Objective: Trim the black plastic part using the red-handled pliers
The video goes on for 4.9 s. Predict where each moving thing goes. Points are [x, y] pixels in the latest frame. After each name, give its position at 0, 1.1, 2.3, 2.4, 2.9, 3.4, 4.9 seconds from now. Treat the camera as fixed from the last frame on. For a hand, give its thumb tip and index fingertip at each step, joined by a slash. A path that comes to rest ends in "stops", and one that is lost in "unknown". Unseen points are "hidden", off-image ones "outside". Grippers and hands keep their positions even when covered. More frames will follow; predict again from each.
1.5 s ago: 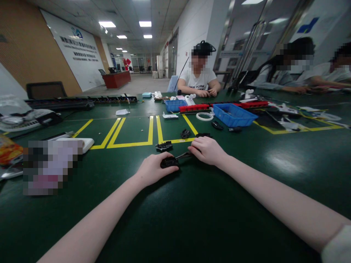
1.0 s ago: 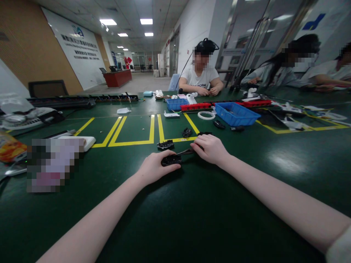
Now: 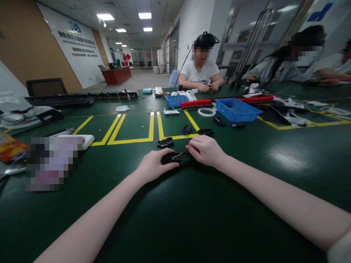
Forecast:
left hand: [178, 164]/[176, 153] [179, 167]/[167, 164] stops

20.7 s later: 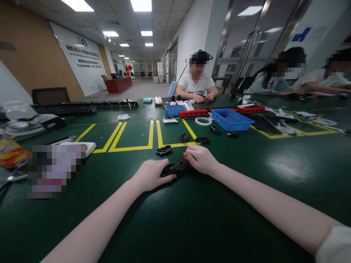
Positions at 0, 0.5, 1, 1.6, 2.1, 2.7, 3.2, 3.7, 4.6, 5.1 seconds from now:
left hand: [175, 176]/[166, 171] [175, 175]/[166, 171] [175, 175]/[166, 171] [175, 175]/[166, 171] [176, 173]/[165, 171] [173, 173]/[170, 163] [170, 173]/[169, 162] [171, 174]/[168, 165] [171, 179]/[171, 162] [170, 183]/[172, 161]

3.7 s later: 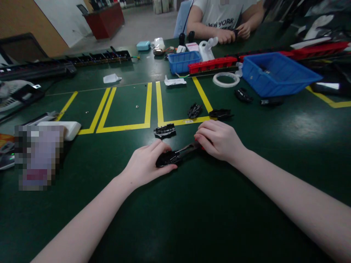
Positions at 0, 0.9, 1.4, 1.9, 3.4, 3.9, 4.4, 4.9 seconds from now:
black plastic part: [168, 159] [165, 164] [164, 165] [162, 166] [166, 172] [167, 175] stops
red-handled pliers: [196, 146] [190, 151] [190, 153] [190, 156] [189, 158] [188, 161] [187, 165] [187, 166]
left hand: [174, 165]/[169, 152] [173, 174]/[174, 149] [171, 180]/[175, 149] [169, 190]/[172, 151] [179, 192]/[175, 160] [179, 196]/[174, 162] [179, 198]/[174, 164] [178, 198]/[174, 165]
right hand: [195, 136]/[197, 139] [191, 141]/[192, 143] [191, 143]/[190, 145] [189, 147]/[190, 147] [188, 147]/[190, 151] [185, 153]/[191, 153] [184, 156]/[194, 156] [183, 157]/[194, 157]

